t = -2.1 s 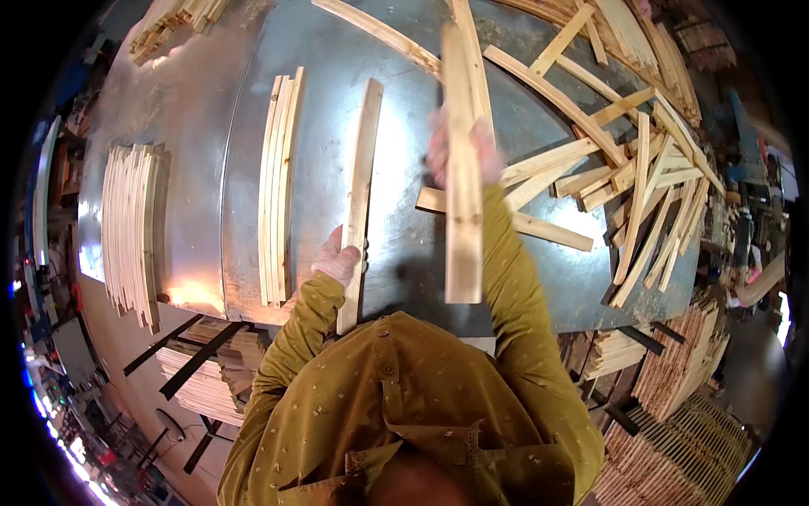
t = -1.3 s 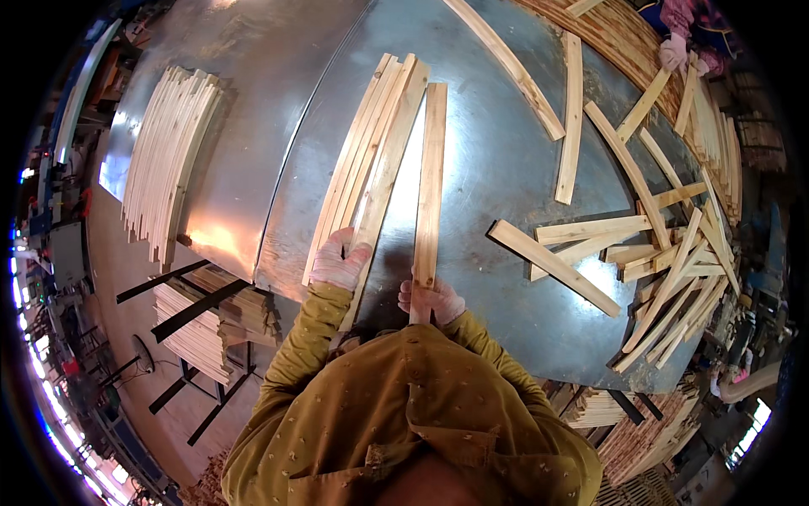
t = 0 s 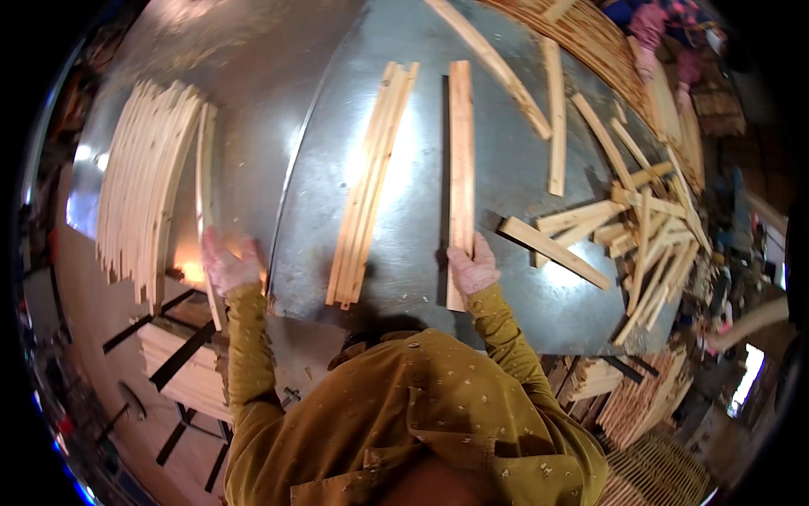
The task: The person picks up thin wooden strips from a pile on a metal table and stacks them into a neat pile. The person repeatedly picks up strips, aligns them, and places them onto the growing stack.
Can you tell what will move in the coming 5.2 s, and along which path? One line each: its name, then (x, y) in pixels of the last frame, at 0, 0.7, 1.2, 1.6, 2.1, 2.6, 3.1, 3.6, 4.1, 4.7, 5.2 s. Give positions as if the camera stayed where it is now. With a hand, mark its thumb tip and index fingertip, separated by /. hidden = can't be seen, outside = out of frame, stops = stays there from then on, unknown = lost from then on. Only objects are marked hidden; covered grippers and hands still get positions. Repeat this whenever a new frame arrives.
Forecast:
pale wooden strip with knots: (461, 183) (477, 161) (506, 180) (498, 193) (497, 198) (522, 212) (625, 299) (595, 411) (586, 389) (602, 399) (581, 387)
left hand: (257, 240)/(224, 225) (499, 119)/(494, 110) (518, 118)/(510, 112) (506, 129)/(477, 117) (503, 145)/(489, 124) (523, 162)/(514, 145) (631, 325)/(622, 297) (593, 349)/(598, 331) (591, 350)/(595, 334) (558, 328)/(553, 316) (554, 311)/(549, 302)
right hand: (452, 249)/(464, 230) (468, 297)/(466, 270) (496, 307)/(491, 292) (512, 320)/(498, 312) (513, 332)/(496, 322) (519, 337)/(501, 325) (550, 370)/(556, 349) (573, 409)/(573, 415) (571, 391)/(567, 394) (564, 391)/(560, 394) (556, 391)/(545, 391)

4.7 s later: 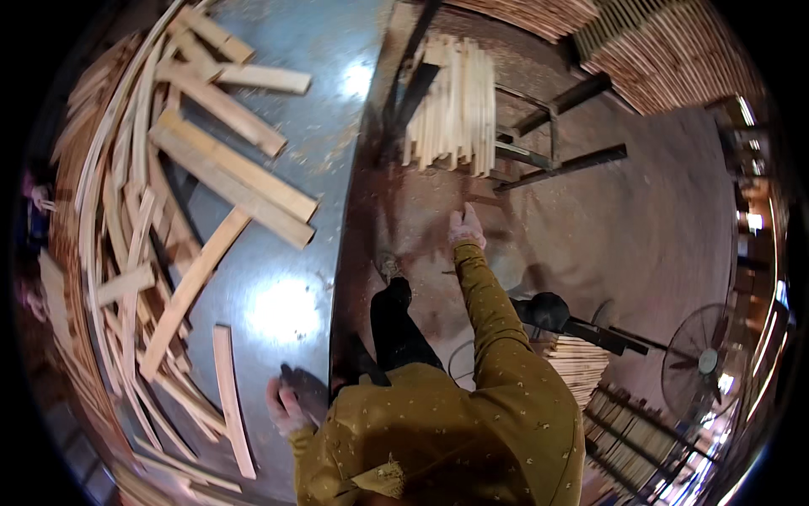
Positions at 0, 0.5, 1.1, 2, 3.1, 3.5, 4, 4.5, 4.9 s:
pale wooden strip with knots: (488, 111) (467, 137) (483, 120) stops
tan curved wooden strip: hidden hidden hidden (172, 481) (194, 470) (216, 497) outside outside outside
pinkish flat wooden strip: (230, 401) (230, 401) (230, 401) (213, 391) (193, 439) stops
wooden strip with dark streaks: (152, 471) (152, 471) (152, 471) (152, 471) (185, 472) (235, 502) stops
left hand: (286, 390)/(281, 378) (277, 373)/(271, 374) (307, 366)/(300, 365) (210, 458)/(203, 459) (202, 463)/(206, 459) outside (261, 505)/outside outside/(231, 502) (206, 479)/(215, 468)
right hand: (456, 210)/(467, 203) (473, 181)/(475, 193) (479, 140)/(482, 140) (244, 395)/(224, 376) (235, 443)/(207, 431) (229, 478)/(228, 471) (210, 485)/(222, 483) (172, 460)/(182, 468) (275, 486)/(268, 476)

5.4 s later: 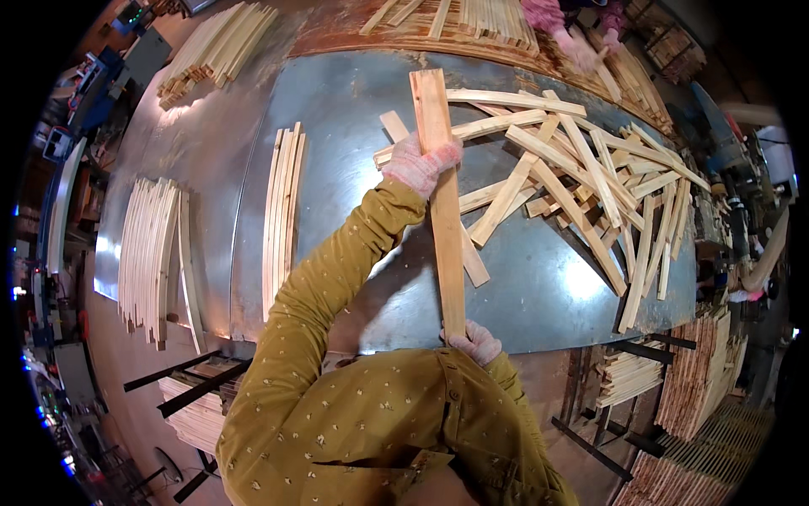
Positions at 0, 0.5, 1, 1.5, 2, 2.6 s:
tan curved wooden strip: (445, 202) (535, 228) (645, 410) (633, 395) hidden hidden
pinkish flat wooden strip: (439, 202) (442, 202) (447, 210) (483, 195) (455, 184) (410, 168)
left hand: (456, 148)/(454, 144) (468, 213)/(445, 183) (469, 252)/(453, 225) (489, 220)/(472, 223) (473, 245)/(467, 244) (422, 255)/(394, 236)
right hand: (450, 336)/(446, 328) (508, 351)/(512, 338) (600, 420)/(600, 421) (610, 405)/(603, 407) (617, 404)/(619, 405) (563, 273)/(581, 245)

